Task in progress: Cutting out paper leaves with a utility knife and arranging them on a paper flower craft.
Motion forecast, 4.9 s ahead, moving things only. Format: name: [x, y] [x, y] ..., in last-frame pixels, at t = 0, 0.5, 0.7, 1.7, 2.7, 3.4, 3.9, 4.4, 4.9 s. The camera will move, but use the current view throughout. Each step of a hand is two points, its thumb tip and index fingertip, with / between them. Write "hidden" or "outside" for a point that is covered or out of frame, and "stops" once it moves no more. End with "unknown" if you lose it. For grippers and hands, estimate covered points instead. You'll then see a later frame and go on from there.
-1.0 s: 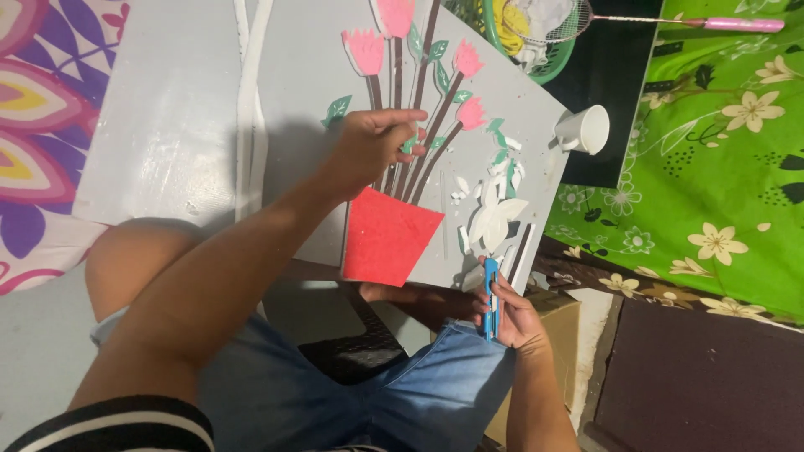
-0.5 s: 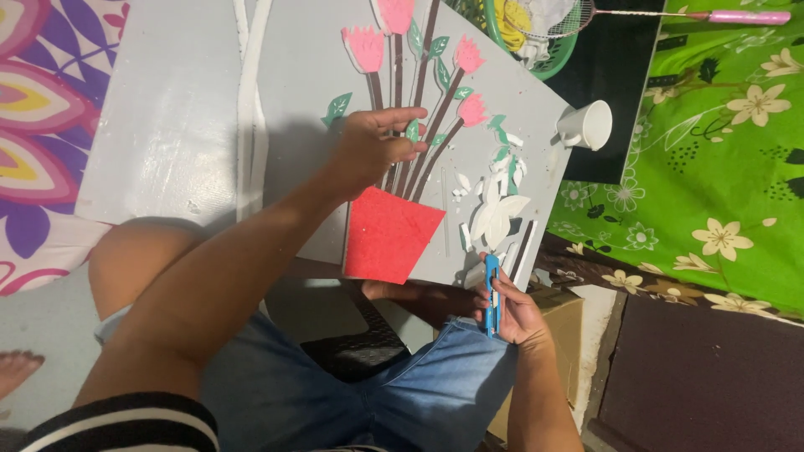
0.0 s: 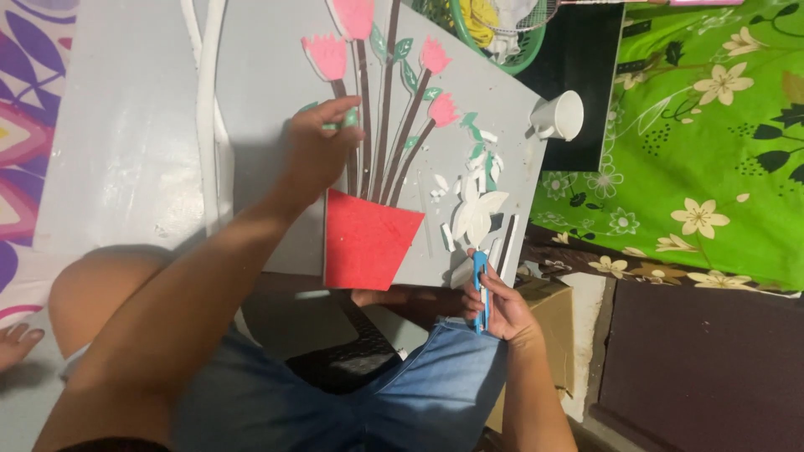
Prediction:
blue utility knife: [480, 290] [508, 144] [485, 121] [496, 179] [454, 194] [408, 192] stops
green paper leaf with white veins: [349, 118] [330, 114] hidden hidden [319, 131] stops
plain green paper leaf: [470, 121] [470, 121] [470, 121] hidden [408, 157] [405, 153] [410, 154] stops
left hand: [355, 124]/[356, 97] [335, 112]/[335, 111] [332, 118]/[325, 125] [339, 115]/[331, 109] [399, 162]/[404, 146] [396, 159]/[410, 141] stops
right hand: [482, 278]/[466, 252] [485, 149]/[490, 137] [469, 135]/[485, 106] [473, 175]/[488, 162] [426, 190]/[447, 157] [411, 210]/[417, 175] stops

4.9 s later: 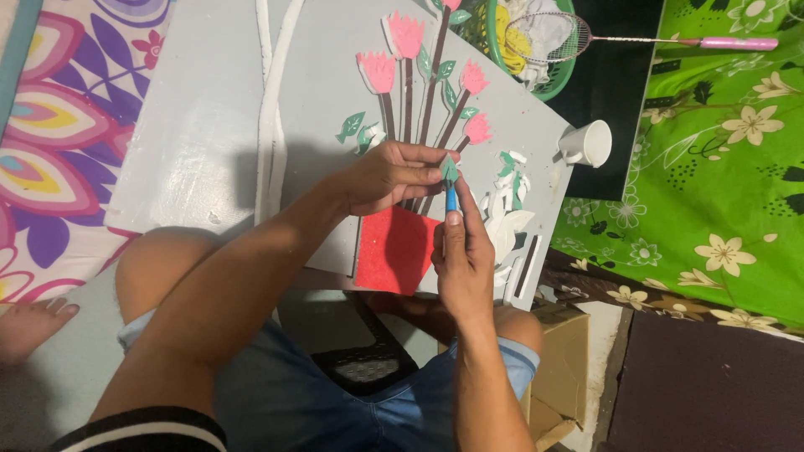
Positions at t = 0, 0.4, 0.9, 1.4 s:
blue utility knife: [451, 201] [451, 202] [451, 207] [452, 225]

